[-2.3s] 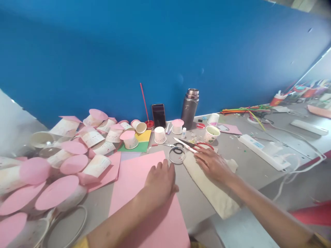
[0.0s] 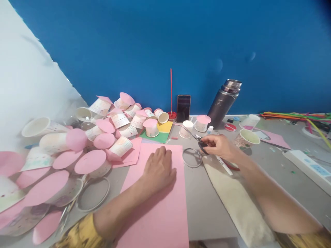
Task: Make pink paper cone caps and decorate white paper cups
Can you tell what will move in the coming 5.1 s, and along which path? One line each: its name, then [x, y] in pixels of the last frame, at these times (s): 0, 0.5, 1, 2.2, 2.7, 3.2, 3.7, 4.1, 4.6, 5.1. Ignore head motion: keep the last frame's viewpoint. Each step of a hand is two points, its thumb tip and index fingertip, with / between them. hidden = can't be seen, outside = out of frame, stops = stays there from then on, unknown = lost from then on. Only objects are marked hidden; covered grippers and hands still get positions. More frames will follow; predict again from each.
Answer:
pink paper sheet: [158, 200] [158, 200] [151, 197] [167, 194] [152, 184] [154, 179] [155, 179] [155, 180] [151, 181] [150, 182]
black-handled scissors: [199, 140] [199, 138] [197, 143] [197, 148] [195, 148] [194, 153] [193, 155] [194, 155] [194, 156] [196, 157]
left hand: [171, 167]/[171, 162] [157, 154]/[159, 149] [166, 159]/[159, 149] [170, 156]/[168, 158] [164, 148]/[160, 148] [163, 146]/[167, 143] [165, 148]/[168, 146] [166, 149]/[166, 149] [166, 150]/[166, 151] [167, 153]/[168, 151]
right hand: [201, 149]/[200, 147] [201, 142]/[201, 139] [192, 148]/[194, 147] [187, 158]/[190, 151] [194, 153]/[198, 159] [193, 158]/[194, 164] [192, 164]/[195, 166] [191, 164]/[196, 167] [192, 164]/[199, 168] [195, 167]/[203, 168]

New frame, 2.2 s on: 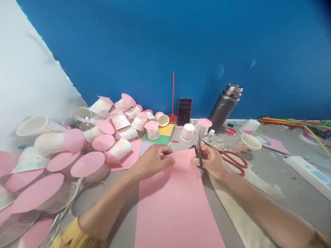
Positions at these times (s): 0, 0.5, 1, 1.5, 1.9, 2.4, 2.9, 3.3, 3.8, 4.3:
pink paper sheet: [175, 200] [164, 193] [165, 189] [164, 191] [164, 191] [161, 192] [159, 194] [157, 196] [157, 198] [157, 202]
black-handled scissors: [199, 152] [198, 151] [196, 157] [195, 158] [196, 159] [196, 160] [198, 161] [199, 162] stops
left hand: [172, 160]/[170, 161] [166, 151]/[161, 151] [165, 149]/[168, 146] [167, 150]/[170, 148] [168, 152]/[168, 152] [168, 153]/[167, 154] [169, 156]/[169, 154] [169, 157]/[172, 155] [171, 160]/[170, 163] [172, 162]/[170, 166]
right hand: [189, 162]/[192, 154] [197, 156]/[200, 163] [196, 162]/[197, 168] [195, 168]/[197, 170] [194, 168]/[198, 171] [195, 168]/[201, 172] [197, 171]/[205, 173] [198, 171]/[208, 174] [200, 174]/[207, 175] [199, 174]/[208, 175]

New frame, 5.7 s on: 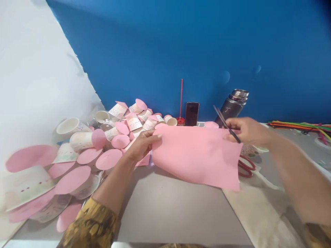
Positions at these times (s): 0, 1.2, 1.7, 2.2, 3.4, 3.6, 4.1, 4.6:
pink paper sheet: [197, 155] [149, 123] [146, 123] [149, 126] [152, 125] [153, 125] [154, 124] [156, 123]
black-handled scissors: [228, 127] [170, 87] [183, 157] stops
left hand: [164, 139]/[166, 135] [148, 128]/[147, 122] [148, 131]/[151, 124] [162, 138]/[169, 133] [163, 139]/[166, 133] [162, 138]/[167, 133] [162, 138]/[165, 132] [161, 136]/[165, 130]
right hand: [221, 138]/[223, 134] [155, 94]/[162, 94] [183, 153]/[178, 166] [184, 152]/[177, 167] [184, 153]/[180, 168] [185, 154]/[181, 169] [184, 156]/[183, 171] [184, 158]/[185, 174]

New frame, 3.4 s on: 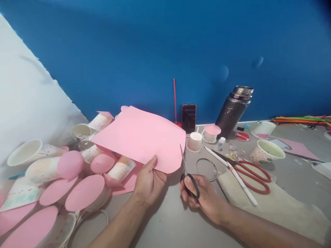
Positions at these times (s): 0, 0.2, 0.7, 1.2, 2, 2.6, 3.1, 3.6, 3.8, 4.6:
pink paper sheet: [142, 138] [144, 137] [145, 136] [147, 135] [144, 144] [143, 143] [145, 141] [146, 141] [147, 140] [154, 141]
black-handled scissors: [186, 176] [187, 176] [187, 177] [186, 178] [182, 190] [183, 191] [182, 192] [182, 194] [182, 196] [182, 198]
left hand: [157, 154]/[161, 145] [156, 153]/[162, 145] [156, 154]/[159, 144] [154, 152]/[159, 142] [157, 162]/[153, 150] [156, 162]/[152, 149] [157, 165]/[159, 155] [153, 166]/[156, 155] [152, 168]/[155, 154] [152, 174]/[156, 158]
right hand: [185, 176]/[182, 192] [186, 177]/[183, 193] [185, 179]/[185, 196] [185, 182]/[188, 200] [179, 199]/[185, 215] [179, 199]/[188, 215] [179, 201]/[186, 213] [178, 206]/[191, 217] [178, 208]/[190, 220] [179, 209]/[190, 224]

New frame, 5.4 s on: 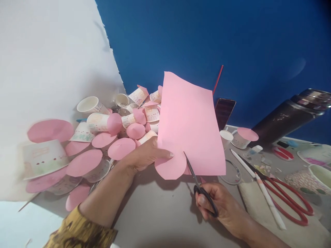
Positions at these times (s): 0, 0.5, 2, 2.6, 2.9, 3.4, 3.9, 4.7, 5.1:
pink paper sheet: [189, 130] [190, 131] [196, 138] [198, 142] [199, 143] [196, 155] [196, 162] [195, 165] [194, 167]
black-handled scissors: [199, 187] [198, 189] [197, 195] [197, 196] [196, 197] [197, 192] [197, 194] [197, 197] [197, 198]
left hand: [175, 155]/[179, 146] [175, 159]/[180, 147] [169, 168]/[166, 160] [169, 174]/[167, 165] [170, 174]/[167, 163] [175, 162]/[172, 160] [175, 167]/[169, 166] [174, 174]/[165, 170] [173, 174]/[165, 171]
right hand: [195, 196]/[203, 210] [195, 197]/[202, 213] [195, 205]/[205, 216] [194, 209]/[203, 218] [192, 208]/[205, 220] [194, 202]/[204, 218] [194, 205]/[203, 215] [194, 210]/[207, 219] [193, 212]/[208, 222]

